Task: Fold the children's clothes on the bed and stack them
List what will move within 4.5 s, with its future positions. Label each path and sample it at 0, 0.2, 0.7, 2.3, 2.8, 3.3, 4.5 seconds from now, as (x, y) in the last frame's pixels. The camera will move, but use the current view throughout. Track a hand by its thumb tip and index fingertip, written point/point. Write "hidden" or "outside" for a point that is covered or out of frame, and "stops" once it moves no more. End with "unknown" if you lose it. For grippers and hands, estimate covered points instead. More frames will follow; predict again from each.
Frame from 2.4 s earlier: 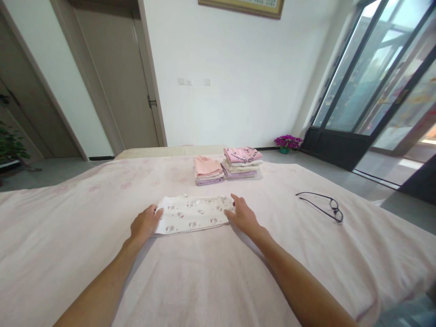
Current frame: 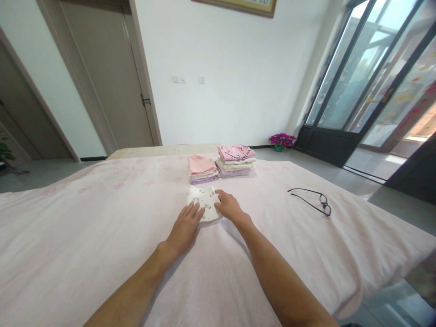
white printed children's pants: (205, 202) (205, 202) (206, 201) (197, 174) hidden hidden (201, 161)
left hand: (191, 223)/(204, 210) (202, 228)/(207, 211) (209, 232)/(209, 212) (175, 199)/(179, 197) (178, 198)/(181, 196) (179, 198)/(182, 195) (179, 201)/(185, 198)
right hand: (219, 204)/(215, 193) (217, 205)/(215, 194) (215, 204)/(225, 198) (201, 165)/(202, 161) unknown

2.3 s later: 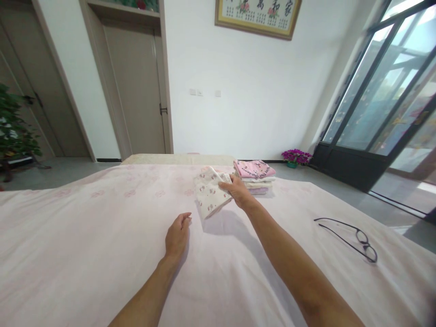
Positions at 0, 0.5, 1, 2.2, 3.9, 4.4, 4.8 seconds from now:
white printed children's pants: (212, 191) hidden hidden (215, 175) stops
left hand: (188, 218)/(191, 215) (191, 217)/(194, 214) (191, 217)/(195, 214) (191, 220)/(197, 217) (153, 240)/(152, 224) (151, 241)/(152, 225) (151, 245)/(155, 228)

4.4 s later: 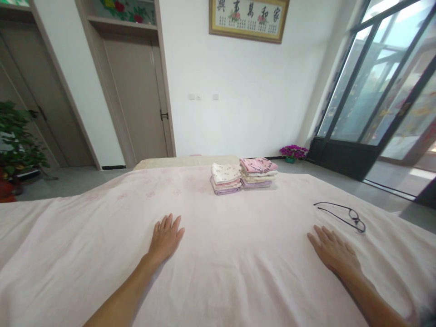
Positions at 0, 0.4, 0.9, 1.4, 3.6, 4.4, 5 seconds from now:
left hand: (182, 229)/(179, 218) (183, 232)/(182, 220) (182, 235)/(183, 223) (182, 235)/(183, 223) (179, 239)/(181, 227) (180, 236)/(181, 225) (182, 233)/(182, 223)

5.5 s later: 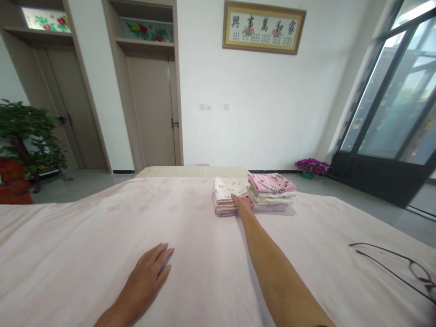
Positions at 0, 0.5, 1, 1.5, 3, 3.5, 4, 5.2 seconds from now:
white printed children's pants: (230, 189) (227, 192) (222, 210) (218, 214) (212, 233) (147, 238) (103, 242) (155, 234)
peach-pink children's pants: (225, 203) (223, 211) (224, 232) (224, 232) (224, 232) (224, 232) (218, 215) (212, 233)
white striped children's pants: hidden (223, 219) (227, 241) stops
lilac children's pants: (227, 213) (223, 227) (229, 249) stops
right hand: (232, 196)/(244, 197) (237, 200)/(238, 202) (240, 213)/(243, 205) (223, 224)/(218, 228) (231, 227)/(225, 214) (243, 214)/(244, 210) (230, 220)/(229, 216) (236, 216)/(234, 219)

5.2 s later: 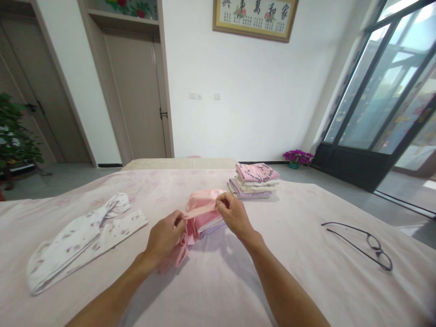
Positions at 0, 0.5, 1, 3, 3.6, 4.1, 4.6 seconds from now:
peach-pink children's pants: (194, 218) (143, 235) (71, 260) stops
white striped children's pants: (211, 224) (208, 211) (192, 215) (76, 220) stops
lilac children's pants: (213, 231) (213, 231) (213, 231) (207, 216) (197, 222) (187, 225) (189, 225)
right hand: (220, 203)/(218, 205) (226, 209)/(229, 209) (205, 213)/(202, 216) (221, 218)/(223, 216) (230, 220)/(225, 218) (211, 205)/(212, 207) (222, 204)/(220, 206)

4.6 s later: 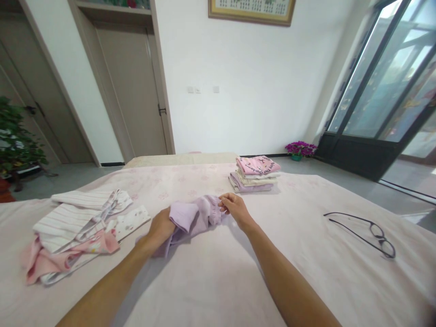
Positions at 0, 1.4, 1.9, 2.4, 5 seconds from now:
lilac children's pants: (189, 219) hidden (83, 222) stops
stack of folded shirts with pink lettered top: (257, 174) (257, 174) (257, 174) (257, 173) (236, 195)
right hand: (222, 198)/(220, 200) (230, 208)/(228, 204) unknown

